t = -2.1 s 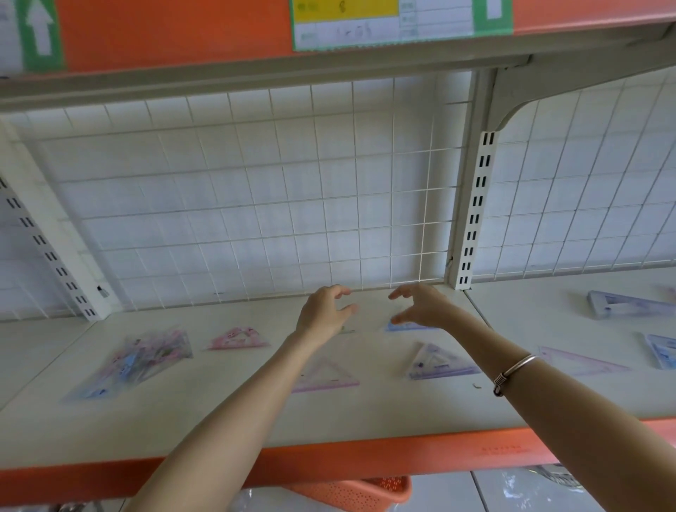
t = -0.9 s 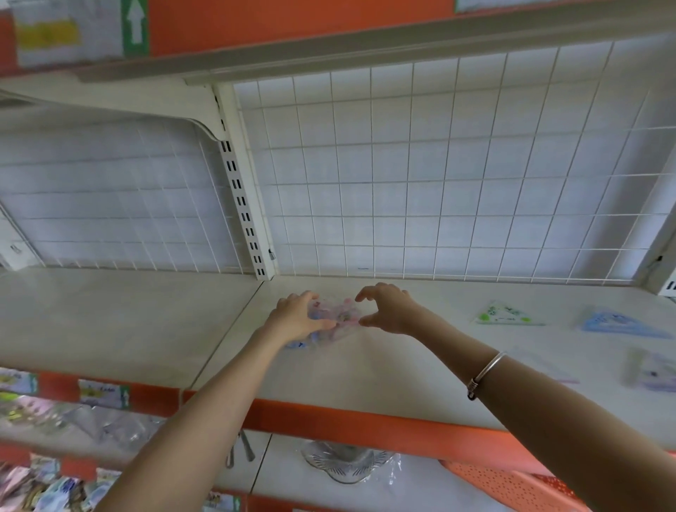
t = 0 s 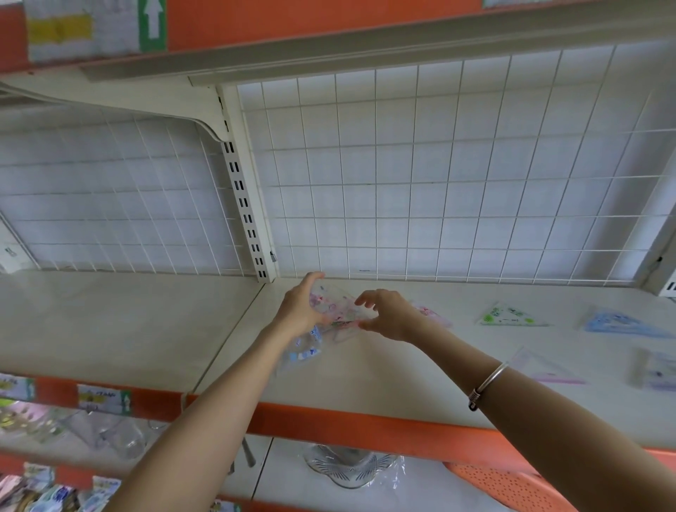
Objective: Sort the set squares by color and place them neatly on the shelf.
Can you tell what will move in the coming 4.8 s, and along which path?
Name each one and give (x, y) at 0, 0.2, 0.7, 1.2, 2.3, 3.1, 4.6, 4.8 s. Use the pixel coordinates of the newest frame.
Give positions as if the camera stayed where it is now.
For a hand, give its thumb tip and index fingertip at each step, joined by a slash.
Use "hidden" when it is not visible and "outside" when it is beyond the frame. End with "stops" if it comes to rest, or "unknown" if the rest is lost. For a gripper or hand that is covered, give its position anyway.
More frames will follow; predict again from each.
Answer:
bunch of patterned set squares: (333, 305) (329, 295) (349, 277) (309, 338) (358, 321) (356, 315) (377, 331) (380, 330)
left hand: (332, 318)/(325, 274) (329, 304)/(324, 260) (355, 291)/(333, 237) (318, 342)/(295, 295) (372, 329)/(364, 298) (370, 308)/(343, 286) (379, 313)/(377, 330) (381, 306)/(386, 320)
right hand: (357, 320)/(356, 299) (364, 313)/(360, 296) (373, 295)/(375, 289) (358, 312)/(357, 307) (388, 311)/(383, 302) (439, 299)/(442, 294) (410, 335)/(391, 312) (403, 333)/(393, 312)

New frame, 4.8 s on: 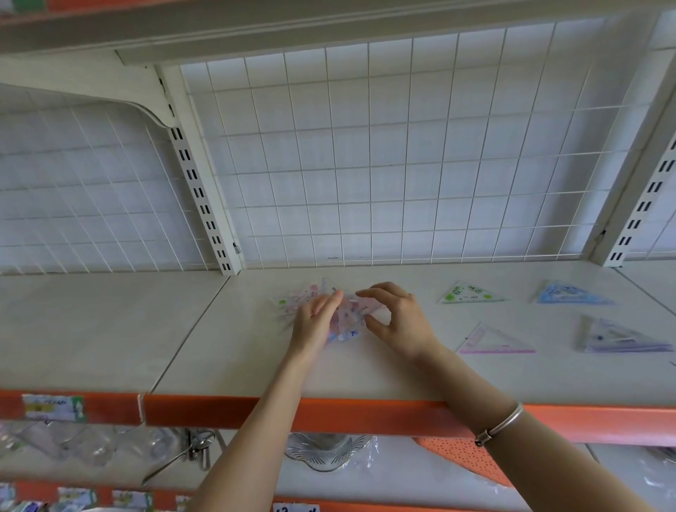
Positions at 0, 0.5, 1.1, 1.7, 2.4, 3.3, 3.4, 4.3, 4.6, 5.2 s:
bunch of patterned set squares: (346, 316) (349, 310) (375, 284) (486, 279) (532, 283) (555, 291) (558, 289) (555, 291) (538, 286) (555, 289)
clear set square: hidden hidden (435, 291) (545, 298) (583, 335) stops
blue patterned set square: hidden hidden hidden hidden hidden hidden hidden (629, 281) (645, 295) (632, 291)
left hand: (343, 291)/(350, 305) (348, 302)/(349, 293) (373, 279)/(381, 269) (490, 275)/(482, 239) (546, 284)/(522, 244) (548, 279)/(559, 257) (543, 278)/(559, 268) (559, 273)/(557, 274) (527, 272)/(537, 265) (550, 282)/(550, 250)
right hand: (365, 317)/(356, 296) (373, 318)/(369, 290) (450, 305)/(454, 280) (581, 315)/(581, 289) (640, 348)/(627, 329) (604, 281)/(592, 263) (605, 283)/(591, 263) (585, 296)/(592, 252) (615, 321)/(602, 279) (631, 345)/(596, 307)

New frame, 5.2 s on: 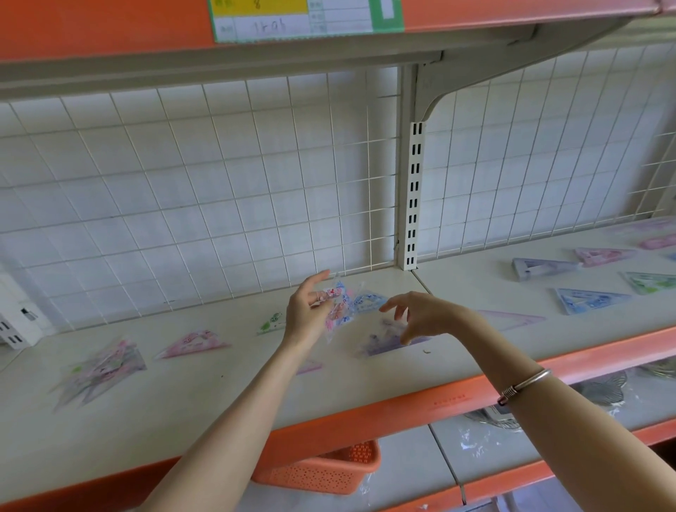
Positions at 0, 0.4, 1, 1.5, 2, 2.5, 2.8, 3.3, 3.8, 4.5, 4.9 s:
blue patterned set square: hidden hidden (286, 306) (262, 314) (318, 290) (368, 296) (369, 297) stops
pink patterned set square: hidden hidden (314, 302) (291, 309) (353, 280) (405, 272) (407, 275) (403, 277) (388, 279) (242, 309) (162, 342)
left hand: (332, 299)/(329, 271) (341, 301)/(329, 283) (295, 305)/(281, 286) (260, 307)/(258, 296) (303, 288)/(298, 275) (352, 299)/(342, 294) (359, 300)/(350, 299) (356, 303)/(348, 304) (331, 290)/(320, 285) (189, 323)/(181, 316) (111, 337)/(110, 329)
right hand: (398, 342)/(379, 312) (359, 295)/(365, 280) (323, 315)/(323, 293) (296, 323)/(296, 290) (356, 293)/(371, 245) (403, 285)/(418, 247) (404, 288)/(414, 254) (397, 292)/(408, 257) (388, 293)/(395, 268) (255, 319)/(262, 291) (189, 346)/(196, 329)

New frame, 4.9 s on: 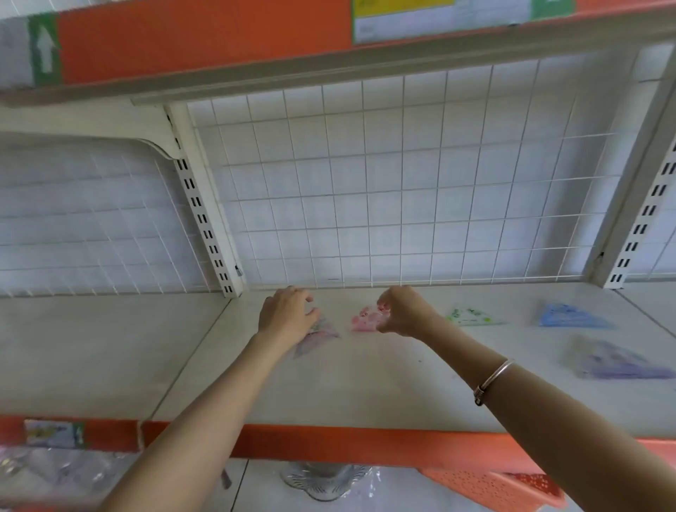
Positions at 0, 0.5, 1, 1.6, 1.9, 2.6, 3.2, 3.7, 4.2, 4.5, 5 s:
pink patterned set square: hidden hidden hidden (283, 330) (283, 326) (299, 299) (310, 293) (329, 294) (371, 300) (376, 308) (373, 317)
green patterned set square: hidden hidden hidden hidden (278, 330) (290, 309) (298, 316) (287, 306) (312, 292) (322, 293) (324, 294)
left hand: (317, 303)/(310, 295) (316, 313)/(306, 303) (309, 341)/(306, 318) (280, 349)/(278, 318) (280, 350)/(278, 314) (301, 327)/(297, 290) (290, 323)/(296, 293) (282, 306)/(281, 286) (307, 289)/(304, 272) (318, 293)/(315, 275) (321, 294)/(317, 277)
right hand: (380, 325)/(381, 310) (367, 322)/(369, 305) (318, 328)/(319, 310) (305, 336)/(303, 323) (309, 332)/(306, 319) (295, 313)/(292, 317) (311, 310)/(308, 306) (340, 301)/(344, 293) (389, 304)/(386, 288) (390, 302)/(385, 293) (381, 303)/(363, 301)

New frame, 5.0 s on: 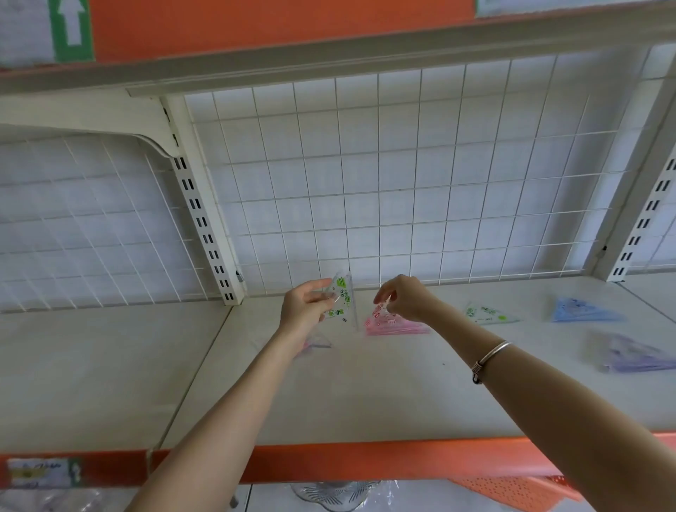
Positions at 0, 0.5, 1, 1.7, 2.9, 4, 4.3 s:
green patterned set square: (340, 299) (367, 296) (393, 290) (435, 289) (540, 298) (497, 303) (479, 299)
clear set square: hidden hidden (427, 294) (473, 305) (660, 356) (645, 357) (645, 357)
left hand: (337, 299)/(331, 281) (365, 298)/(359, 279) (398, 298)/(389, 283) (444, 294)/(439, 279) (568, 309)/(554, 291) (513, 297)/(511, 295) (485, 293)/(480, 289)
right hand: (397, 306)/(378, 304) (387, 287)/(381, 294) (431, 287)/(430, 290) (468, 316)/(465, 286) (638, 365)/(617, 322) (538, 310)/(535, 302) (513, 302)/(511, 282)

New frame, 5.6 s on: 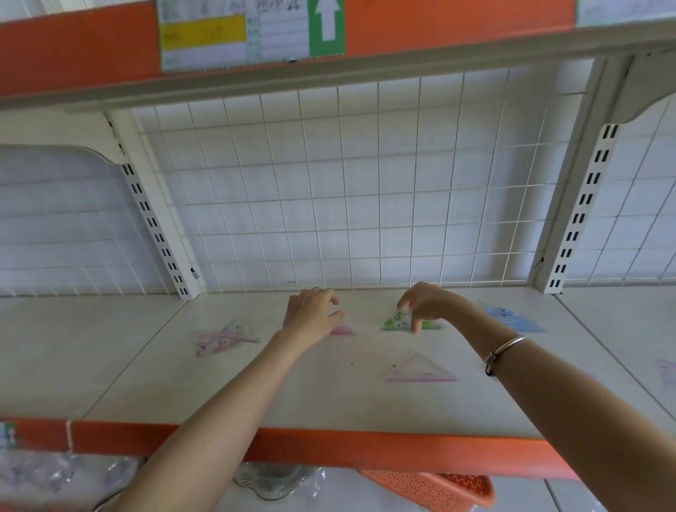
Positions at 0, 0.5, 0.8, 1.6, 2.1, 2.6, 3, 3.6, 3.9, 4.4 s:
bunch of pink set squares: (224, 338) (227, 336) (229, 336) (228, 341) (250, 314) (291, 315) (322, 315) (374, 320) (404, 313) (449, 311)
clear set square: hidden hidden hidden hidden (281, 310) (321, 296) (338, 288) (402, 296) (432, 302) (480, 306)
left hand: (341, 307)/(335, 298) (271, 318)/(269, 303) (242, 340)/(230, 311) (241, 354)/(233, 328) (267, 320)/(258, 319) (302, 305)/(302, 302) (335, 303)/(333, 305) (399, 305)/(383, 306) (428, 309)/(415, 307) (466, 314)/(459, 309)
right hand: (414, 335)/(399, 310) (333, 320)/(330, 303) (285, 325)/(283, 311) (258, 334)/(260, 318) (311, 323)/(296, 316) (353, 317)/(344, 304) (349, 307)/(351, 298) (408, 293)/(420, 287) (435, 295)/(449, 299) (484, 297)/(493, 301)

